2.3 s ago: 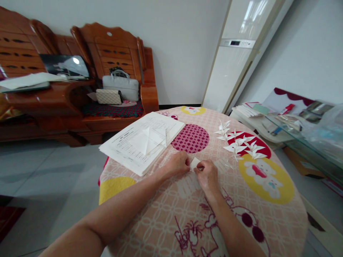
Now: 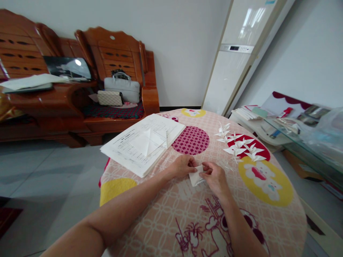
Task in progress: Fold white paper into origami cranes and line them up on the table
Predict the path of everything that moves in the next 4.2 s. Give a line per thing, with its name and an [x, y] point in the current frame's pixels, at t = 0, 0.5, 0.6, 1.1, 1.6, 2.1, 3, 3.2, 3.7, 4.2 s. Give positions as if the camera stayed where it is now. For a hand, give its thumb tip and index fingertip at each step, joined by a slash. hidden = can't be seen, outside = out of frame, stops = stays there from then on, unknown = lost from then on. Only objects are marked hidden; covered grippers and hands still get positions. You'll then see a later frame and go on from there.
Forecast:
left hand: [196, 171]/[194, 169] [200, 168]/[198, 165] [201, 169]/[198, 167] [197, 167]/[195, 167] [191, 170]/[187, 173] [189, 173]/[196, 172] [192, 185]/[192, 182] [192, 186]/[191, 183] [191, 183]/[190, 183] [189, 180]/[190, 181]
right hand: [201, 173]/[201, 164] [201, 169]/[201, 173] [200, 171]/[200, 175] [199, 173]/[201, 178] [201, 174]/[201, 174] [205, 176]/[199, 175] [200, 184]/[195, 183] [199, 183]/[194, 183] [198, 182]/[195, 183] [196, 180]/[194, 183]

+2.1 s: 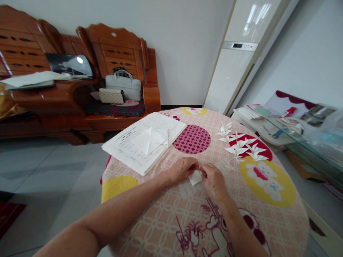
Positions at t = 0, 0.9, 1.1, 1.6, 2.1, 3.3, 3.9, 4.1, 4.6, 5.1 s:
left hand: [191, 172]/[197, 171] [193, 184]/[193, 181] [193, 185]/[192, 182] [192, 182]/[191, 181] [190, 178]/[191, 180] [190, 175]/[188, 179] [189, 176]/[188, 178] [189, 177]/[195, 174] [192, 178]/[198, 180] [192, 179]/[197, 181]
right hand: [206, 175]/[200, 174] [201, 183]/[196, 182] [200, 182]/[195, 182] [199, 181]/[196, 182] [197, 179]/[195, 182] [197, 174]/[198, 178] [197, 174]/[197, 179] [196, 174]/[196, 178] [206, 177]/[201, 178] [205, 178]/[203, 180]

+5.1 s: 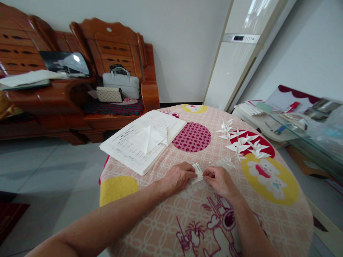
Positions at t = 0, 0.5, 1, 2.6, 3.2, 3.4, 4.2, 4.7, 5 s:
right hand: [206, 177]/[204, 179] [206, 176]/[204, 179] [208, 176]/[207, 179] [200, 184]/[192, 176] [201, 181]/[193, 175] [203, 175]/[197, 175] [201, 173]/[201, 172] [205, 180]/[198, 177] [202, 182]/[197, 181]

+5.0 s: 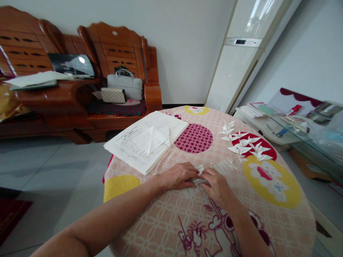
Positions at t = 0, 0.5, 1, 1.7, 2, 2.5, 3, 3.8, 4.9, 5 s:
left hand: [196, 188]/[201, 181] [196, 182]/[197, 183] [194, 175]/[194, 178] [192, 174]/[191, 178] [191, 175]/[190, 177] [190, 175]/[197, 177] [192, 179]/[196, 183] [192, 179]/[195, 183] [194, 183]/[201, 182] [195, 183]/[201, 182]
right hand: [204, 183]/[199, 181] [202, 182]/[198, 184] [202, 176]/[200, 181] [201, 175]/[200, 179] [201, 174]/[199, 179] [200, 174]/[199, 178] [207, 176]/[205, 180] [208, 178]/[207, 181] stops

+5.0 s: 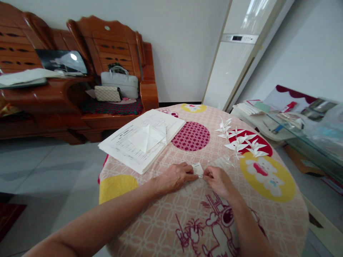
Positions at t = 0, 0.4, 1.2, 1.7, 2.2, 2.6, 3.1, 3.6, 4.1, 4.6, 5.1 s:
left hand: [192, 181]/[198, 179] [192, 182]/[199, 179] [191, 181]/[200, 178] [191, 182]/[198, 179] [186, 181]/[189, 183] [186, 176]/[189, 181] [193, 174]/[192, 168] [197, 167]/[195, 164] [197, 165]/[195, 159] [196, 170]/[200, 162] [195, 174]/[197, 177]
right hand: [206, 177]/[205, 179] [206, 176]/[204, 179] [204, 175]/[204, 178] [206, 173]/[203, 174] [199, 176]/[197, 174] [206, 176]/[201, 173] [203, 176]/[202, 170] [198, 173]/[200, 175] [191, 172]/[193, 178] [199, 171]/[199, 172] [203, 175]/[199, 173]

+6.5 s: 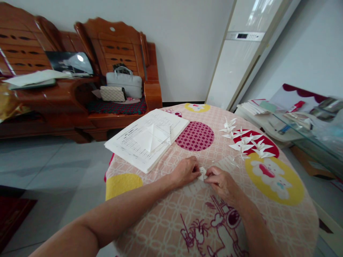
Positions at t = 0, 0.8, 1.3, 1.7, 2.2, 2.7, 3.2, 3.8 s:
left hand: [199, 173]/[197, 175] [199, 173]/[197, 175] [198, 173]/[198, 175] [190, 170]/[192, 175] [188, 172]/[190, 174] [190, 173]/[189, 174] [198, 175]/[191, 171] [191, 173]/[188, 173]

